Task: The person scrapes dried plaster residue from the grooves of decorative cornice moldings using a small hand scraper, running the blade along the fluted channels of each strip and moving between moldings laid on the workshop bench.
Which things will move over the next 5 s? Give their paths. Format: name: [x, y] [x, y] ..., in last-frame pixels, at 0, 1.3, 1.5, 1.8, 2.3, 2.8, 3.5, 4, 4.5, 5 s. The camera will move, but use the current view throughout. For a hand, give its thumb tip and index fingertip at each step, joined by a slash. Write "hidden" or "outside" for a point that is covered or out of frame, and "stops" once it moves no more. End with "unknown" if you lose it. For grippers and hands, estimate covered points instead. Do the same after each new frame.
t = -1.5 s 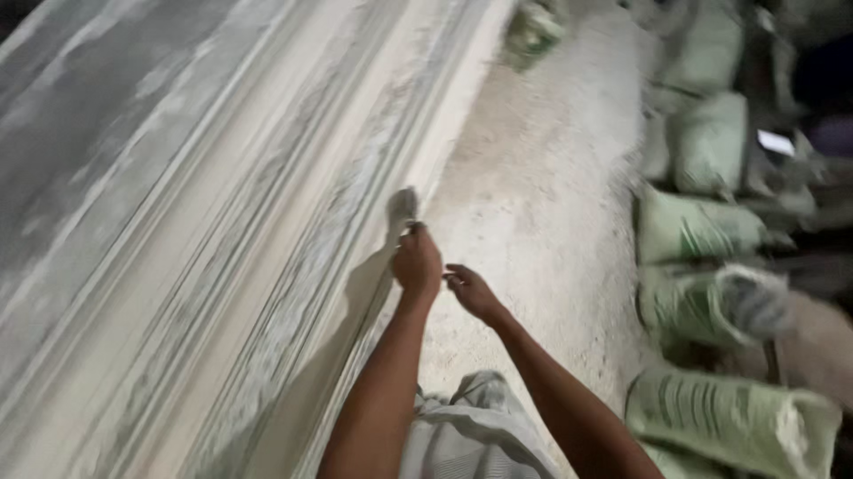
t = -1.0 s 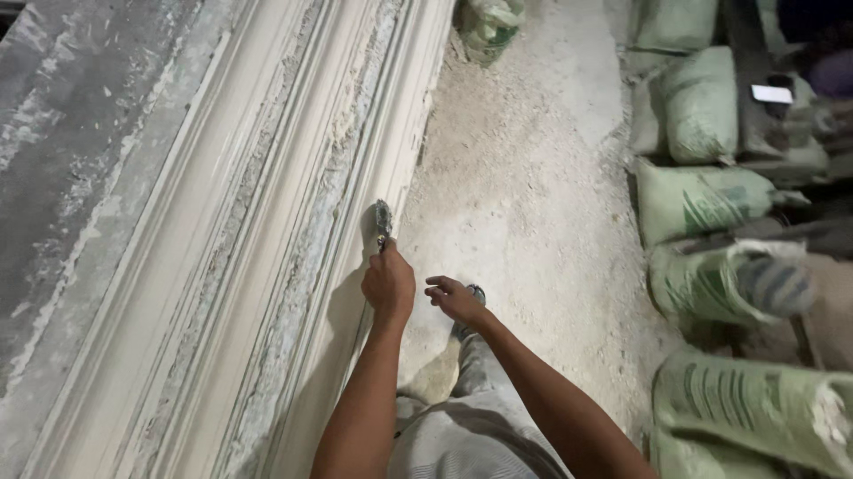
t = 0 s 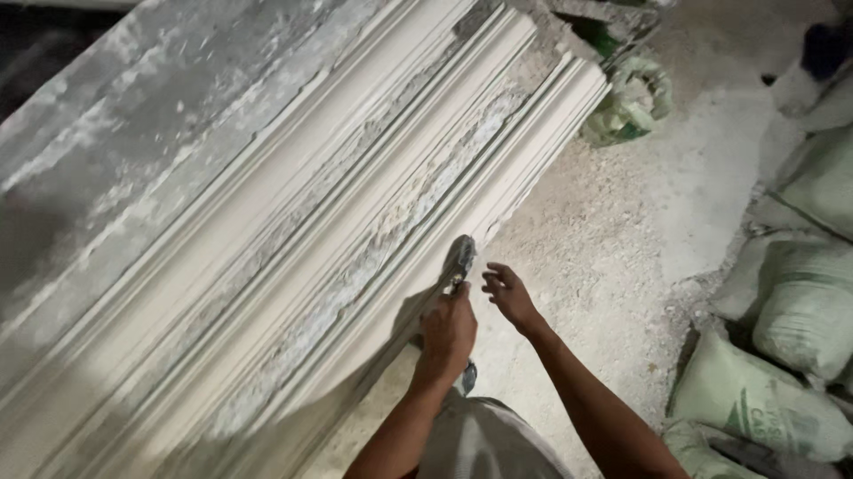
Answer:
small metal hand scraper: [460, 269] [437, 271] [428, 281] [446, 246] [473, 219] [473, 217] [536, 135] [558, 104] [571, 124] [453, 386]
left hand: [466, 298]/[463, 285] [436, 309]/[432, 294] [444, 301]/[440, 285] [457, 268]/[458, 255] [471, 262]/[467, 248] [482, 244]/[480, 232] [543, 162]/[537, 160] [563, 134]/[560, 130] [581, 139]/[578, 127] [470, 387]/[444, 391]
right hand: [486, 273]/[485, 260] [514, 174]/[504, 183] [509, 177]/[500, 184] [515, 177]/[507, 177] [516, 179]/[508, 180] [518, 181]/[509, 179] [575, 110]/[555, 120] [585, 76]/[564, 91] [579, 108]/[561, 126] [483, 303]/[484, 299]

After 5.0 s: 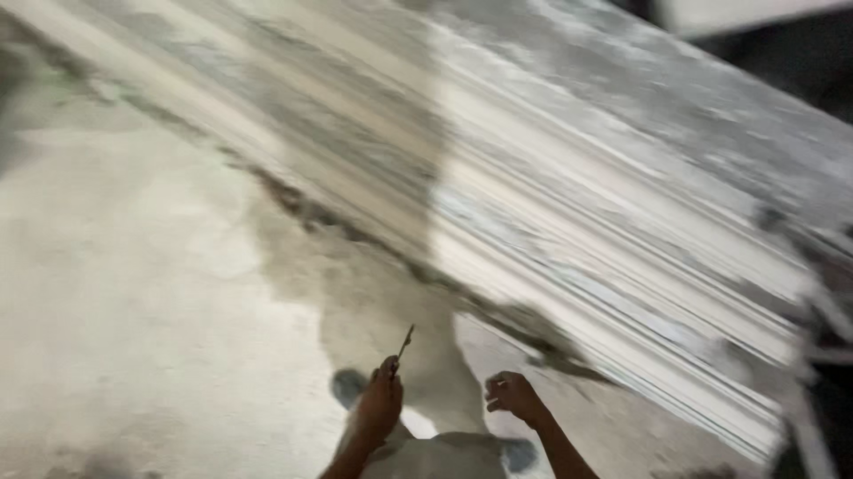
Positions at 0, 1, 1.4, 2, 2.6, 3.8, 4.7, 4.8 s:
small metal hand scraper: [400, 354] [158, 169] [122, 91] [129, 11] outside outside [91, 4] outside
left hand: [401, 371]/[395, 346] [153, 164]/[174, 183] [89, 93]/[108, 98] [90, 14]/outside outside outside [72, 12]/[88, 2] [50, 7]/outside
right hand: [479, 378]/[479, 382] [175, 189]/[180, 173] [121, 101]/[133, 93] [124, 21]/[142, 17] outside [159, 54]/[178, 43] [136, 35]/[151, 14] [136, 40]/[161, 13]

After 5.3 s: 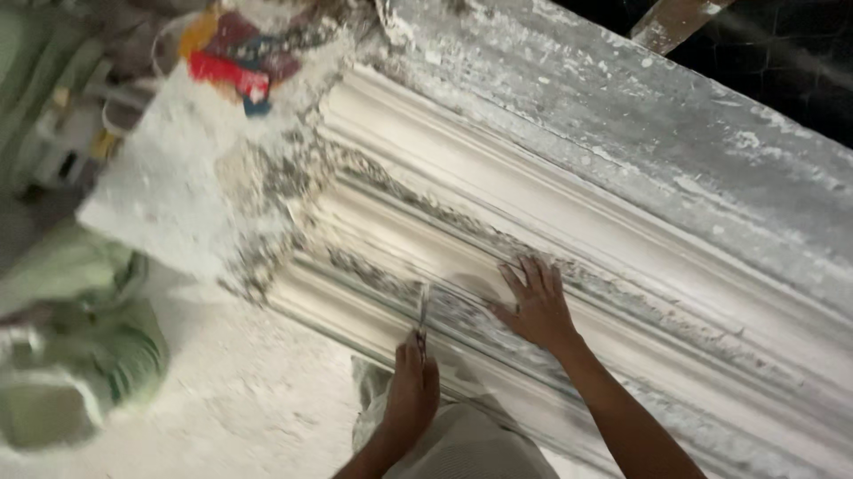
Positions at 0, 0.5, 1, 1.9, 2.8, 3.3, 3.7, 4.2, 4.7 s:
small metal hand scraper: [421, 326] [428, 288] [393, 254] [413, 263] [392, 250] [367, 257] [406, 290] [519, 333] [540, 345]
left hand: [428, 355]/[417, 334] [449, 295]/[413, 282] [435, 272]/[409, 263] [444, 279]/[413, 266] [404, 251]/[363, 240] [392, 268]/[372, 257] [395, 320]/[392, 304] [496, 353]/[505, 343] [511, 361]/[528, 354]
right hand: [491, 307]/[504, 264] [505, 301]/[517, 267] [503, 297]/[514, 263] [398, 261]/[418, 261] [380, 241]/[395, 239] [360, 240]/[382, 247] [530, 328]/[536, 322] [573, 384]/[598, 367] [619, 439]/[657, 435]

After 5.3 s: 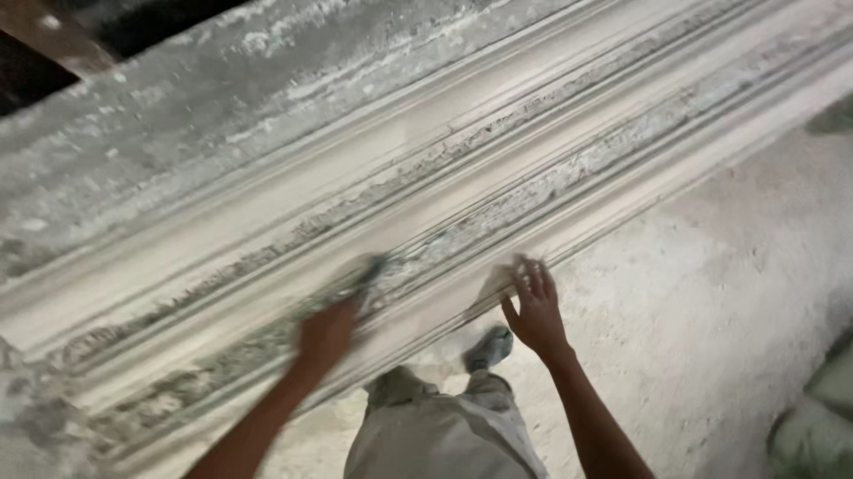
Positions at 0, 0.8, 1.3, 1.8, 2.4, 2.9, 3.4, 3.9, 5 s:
small metal hand scraper: [365, 282] [500, 199] [669, 113] [688, 101] [726, 76] [733, 87] [743, 74] [756, 48] [741, 94]
left hand: [359, 317]/[361, 291] [499, 222]/[500, 211] [678, 123]/[668, 129] [692, 117]/[687, 117] [727, 98]/[723, 91] [727, 103]/[737, 86] [746, 94]/[730, 79] [758, 68]/[749, 46] [730, 119]/[738, 102]
right hand: [504, 297]/[512, 269] [558, 245]/[595, 203] [669, 222]/[676, 197] [748, 166]/[757, 149] [783, 119]/[822, 77] [841, 63]/outside outside outside outside

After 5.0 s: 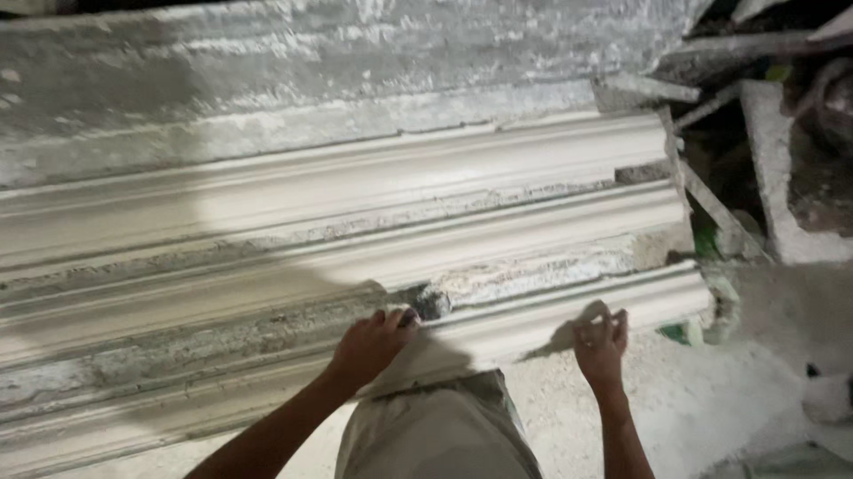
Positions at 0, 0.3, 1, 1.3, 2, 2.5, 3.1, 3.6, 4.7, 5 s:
small metal hand scraper: [418, 311] [409, 312] [439, 301] [442, 300] [489, 293] [546, 291] [504, 278] [472, 278] [604, 255] [641, 239]
left hand: [392, 338]/[409, 320] [378, 339]/[393, 324] [415, 322]/[422, 316] [440, 315]/[438, 300] [475, 309]/[477, 289] [528, 309]/[545, 296] [491, 297]/[500, 288] [466, 299]/[458, 308] [612, 276]/[607, 273] [623, 264]/[628, 253]
right hand: [575, 327]/[606, 305] [557, 326]/[585, 298] [509, 324]/[546, 287] [507, 322]/[549, 289] [505, 321]/[543, 287] [505, 333]/[559, 296] [504, 325]/[562, 294] [500, 323]/[548, 297] [664, 276]/[670, 259] [656, 248]/[652, 239]

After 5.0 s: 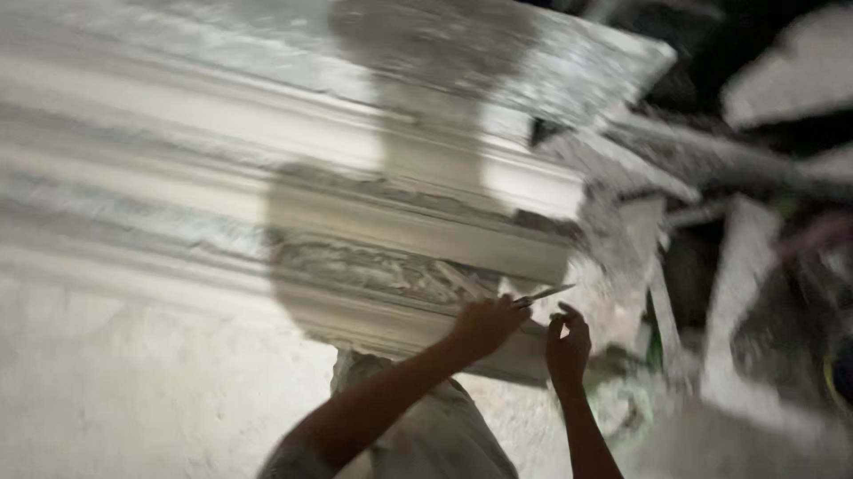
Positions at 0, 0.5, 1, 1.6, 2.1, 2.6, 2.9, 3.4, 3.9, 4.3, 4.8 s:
small metal hand scraper: [536, 297] [247, 325] [29, 344] outside outside outside outside outside outside outside outside
left hand: [508, 314]/[517, 306] [253, 369]/[253, 349] [44, 380]/[43, 367] outside outside outside outside outside outside outside outside
right hand: [555, 316]/[558, 306] [494, 293]/[510, 274] [185, 270]/[189, 257] outside outside outside outside outside outside outside outside

